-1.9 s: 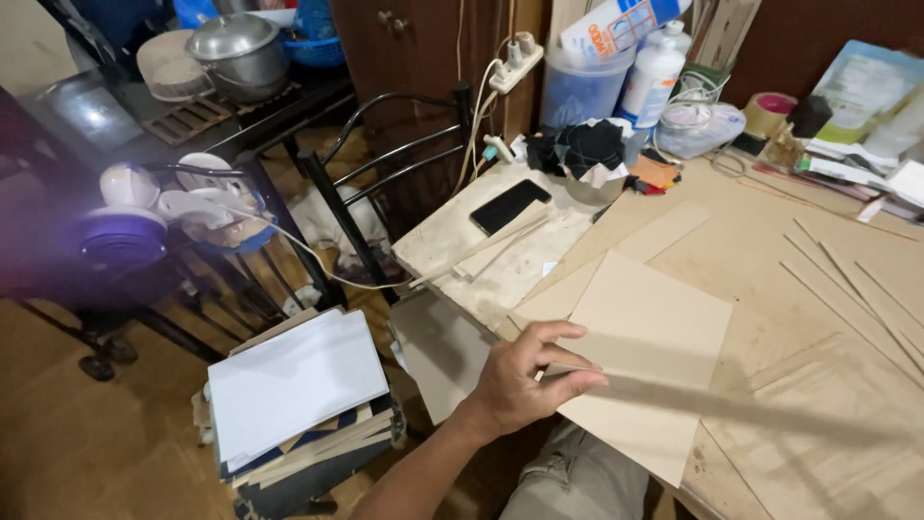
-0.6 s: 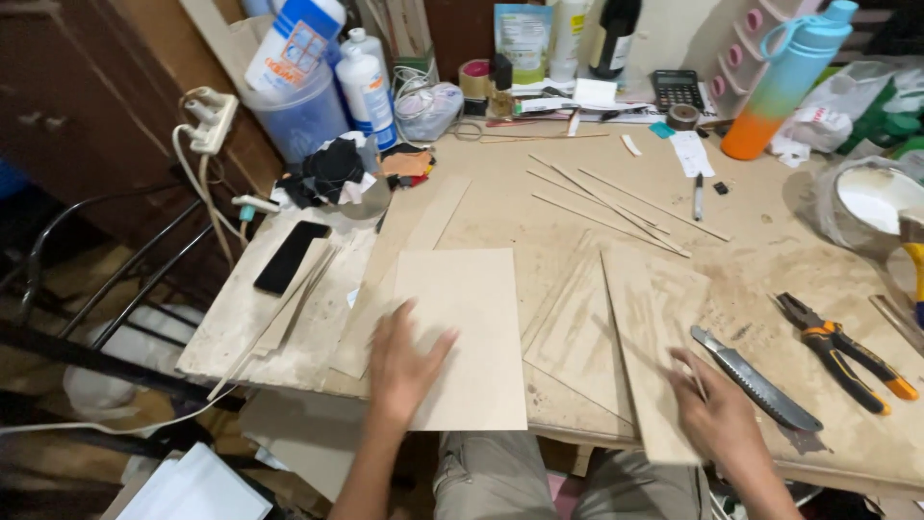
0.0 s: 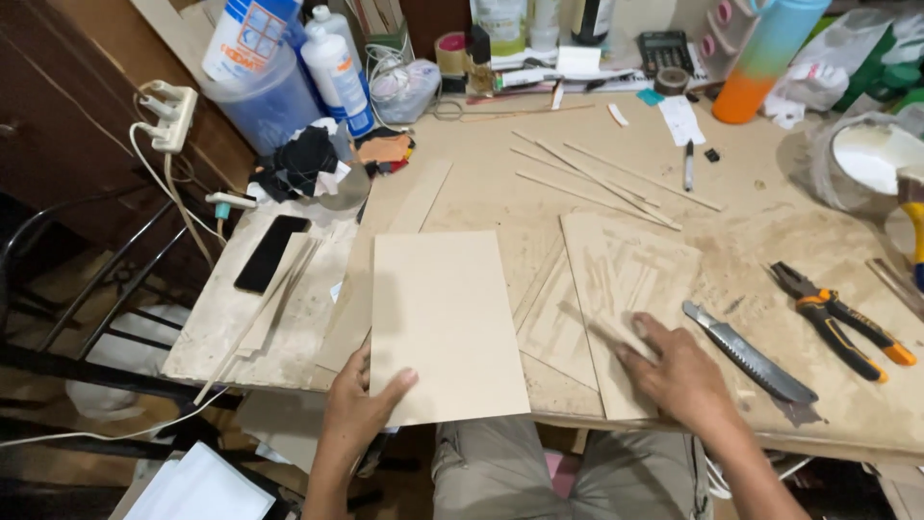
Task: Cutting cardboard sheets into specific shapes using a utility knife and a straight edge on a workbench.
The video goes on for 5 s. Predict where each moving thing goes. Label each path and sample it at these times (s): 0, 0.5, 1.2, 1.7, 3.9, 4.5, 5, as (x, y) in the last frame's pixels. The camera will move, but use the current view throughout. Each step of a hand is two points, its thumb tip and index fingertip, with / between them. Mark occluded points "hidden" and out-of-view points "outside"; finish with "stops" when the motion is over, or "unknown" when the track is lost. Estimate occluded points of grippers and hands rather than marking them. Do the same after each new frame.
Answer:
large rectangular cardboard sheet: (446, 326) (533, 322) (522, 314) (420, 311) (586, 356) (595, 389) (628, 368)
wide glue-stained cardboard strip: (603, 315) (621, 315) (621, 315) (621, 315) (512, 229) (487, 262) (398, 351)
short narrow cardboard strip: (630, 338) (716, 372) (711, 362) (790, 312) (763, 331) stops
left hand: (413, 372)/(368, 340) (496, 368)/(466, 342) (485, 356)/(444, 325) (390, 355)/(346, 334) (525, 419)/(542, 376) (489, 359)/(555, 357) (403, 355)/(438, 320)
right hand: (619, 351)/(636, 317) (690, 381)/(696, 359) (690, 380)/(699, 360) (762, 330)/(795, 311) (636, 367)/(629, 346) (646, 366)/(635, 343) unknown

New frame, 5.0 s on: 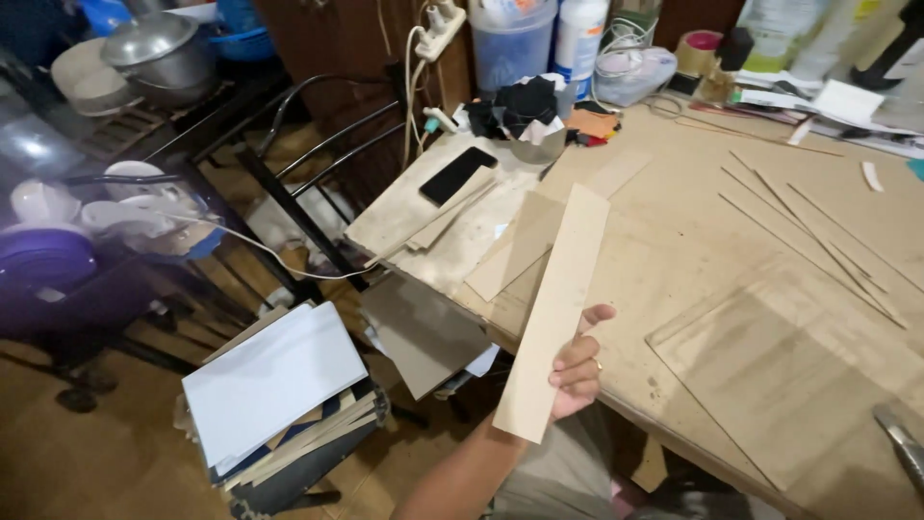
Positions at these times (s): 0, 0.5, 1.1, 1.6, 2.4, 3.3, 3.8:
large rectangular cardboard sheet: (793, 443) (844, 443) (632, 253) (627, 270) (616, 285) (610, 265) (613, 271)
wide glue-stained cardboard strip: (554, 312) (658, 319) (556, 158) (569, 187) (556, 177) (576, 183) (584, 187)
left hand: (561, 318)/(610, 302) (628, 335)/(634, 337) (565, 278)/(545, 236) (557, 293)/(543, 261) (552, 304)/(550, 288) (543, 322)/(520, 326) (541, 325)/(531, 314)

